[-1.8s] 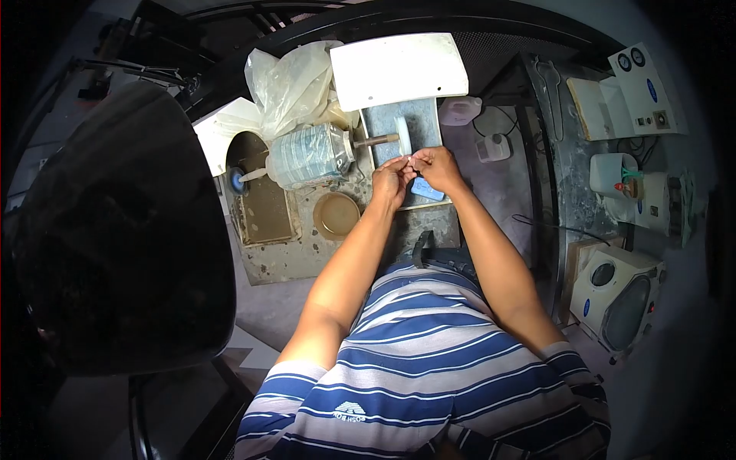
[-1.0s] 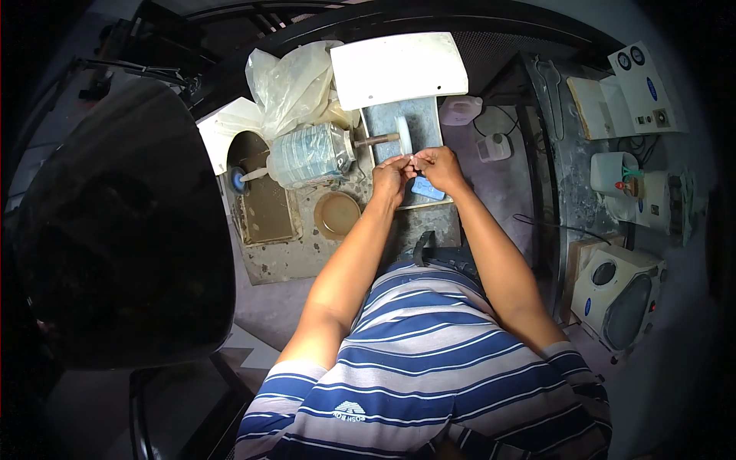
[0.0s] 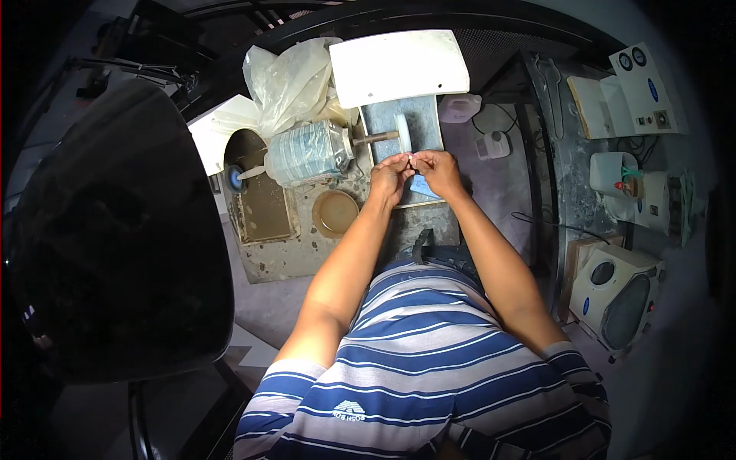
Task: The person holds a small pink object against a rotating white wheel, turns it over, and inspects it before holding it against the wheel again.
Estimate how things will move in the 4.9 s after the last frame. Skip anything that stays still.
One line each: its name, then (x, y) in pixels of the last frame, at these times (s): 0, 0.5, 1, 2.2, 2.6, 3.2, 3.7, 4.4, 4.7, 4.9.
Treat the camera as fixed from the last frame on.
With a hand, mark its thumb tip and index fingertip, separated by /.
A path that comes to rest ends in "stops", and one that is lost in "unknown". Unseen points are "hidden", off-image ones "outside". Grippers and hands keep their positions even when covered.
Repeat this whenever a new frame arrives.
small pink partial denture: (409, 156) (409, 157) (409, 157) (409, 157) (409, 156) (408, 158) (409, 156) (418, 171) (422, 200) (422, 220)
left hand: (403, 155)/(408, 153) (403, 155)/(406, 153) (403, 155)/(408, 153) (403, 157)/(408, 155) (401, 155)/(407, 153) (403, 156)/(409, 154) (402, 156)/(406, 155) (407, 171)/(412, 165) (409, 203)/(414, 194) (409, 222)/(415, 213)
right hand: (413, 161)/(412, 162) (412, 157)/(412, 159) (412, 157)/(413, 158) (412, 157)/(414, 158) (412, 156)/(413, 157) (414, 159)/(414, 159) (415, 159)/(415, 157) (431, 176)/(431, 166) (437, 208)/(436, 198) (436, 231)/(435, 219)

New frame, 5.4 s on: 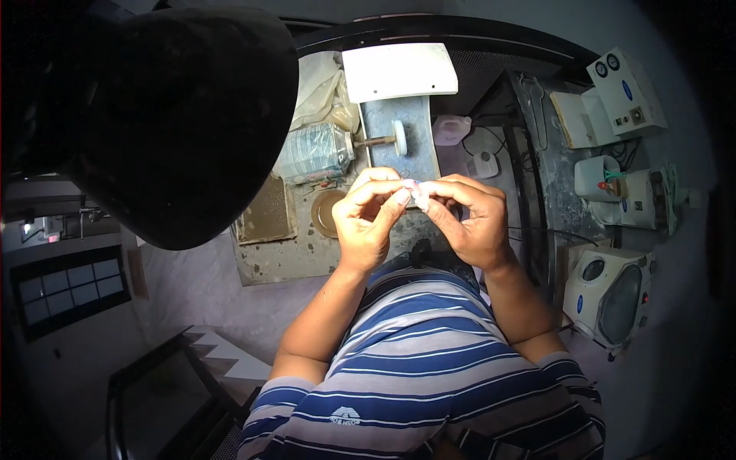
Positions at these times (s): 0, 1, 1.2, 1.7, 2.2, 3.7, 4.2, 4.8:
small pink partial denture: (416, 191) (408, 187) (408, 188) (407, 188) (412, 193) (401, 161) (397, 161) (403, 158)
left hand: (405, 198)/(409, 187) (400, 193)/(402, 189) (399, 195)/(401, 190) (398, 198)/(401, 193) (407, 196)/(408, 190) (393, 158)/(397, 157) (389, 159)/(395, 156) (396, 159)/(399, 158)
right hand: (429, 201)/(429, 191) (420, 198)/(419, 183) (421, 199)/(420, 186) (423, 201)/(421, 192) (422, 197)/(417, 195) (407, 160)/(406, 162) (404, 159)/(402, 161) (414, 156)/(412, 156)

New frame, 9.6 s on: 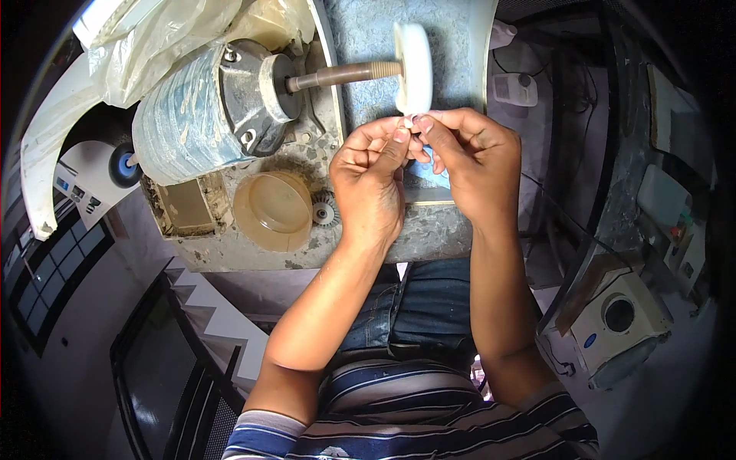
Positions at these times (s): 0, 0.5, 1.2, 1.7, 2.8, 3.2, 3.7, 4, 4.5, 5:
left hand: (402, 130)/(408, 123) (401, 131)/(405, 123) (400, 130)/(404, 122) (403, 130)/(407, 122) (400, 127)/(406, 120) (403, 129)/(405, 119) (398, 126)/(402, 118) (394, 115)/(401, 112) (388, 109)/(401, 111) (388, 102)/(399, 105)

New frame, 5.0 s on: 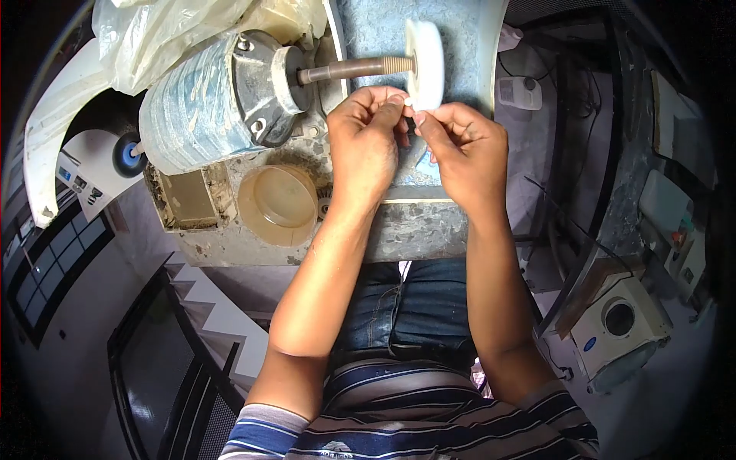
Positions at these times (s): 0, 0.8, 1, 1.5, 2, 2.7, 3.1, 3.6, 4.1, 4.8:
small pink partial denture: (411, 107) (415, 115) (424, 118) (390, 148) (360, 313) hidden hidden hidden hidden (261, 210)
blue polishing compound block: (428, 164) (428, 164) (428, 164) (428, 164) (441, 170) (434, 151) (429, 130) (424, 133) (440, 146) (430, 170)
left hand: (398, 98)/(408, 101) (402, 112)/(413, 112) (409, 117)/(420, 116) (373, 156)/(383, 148) (336, 337)/(337, 314) (278, 213)/(278, 201) (281, 206)/(283, 198) (286, 204)/(282, 192) (284, 218)/(283, 207) (263, 216)/(262, 208)
right hand: (422, 119)/(420, 122) (430, 121)/(426, 121) (442, 119)/(436, 117) (433, 154)/(431, 142) (438, 180)/(446, 147) (411, 159)/(455, 129) (400, 140)/(449, 112) (397, 143)/(447, 115) (415, 154)/(467, 129) (440, 176)/(441, 155)

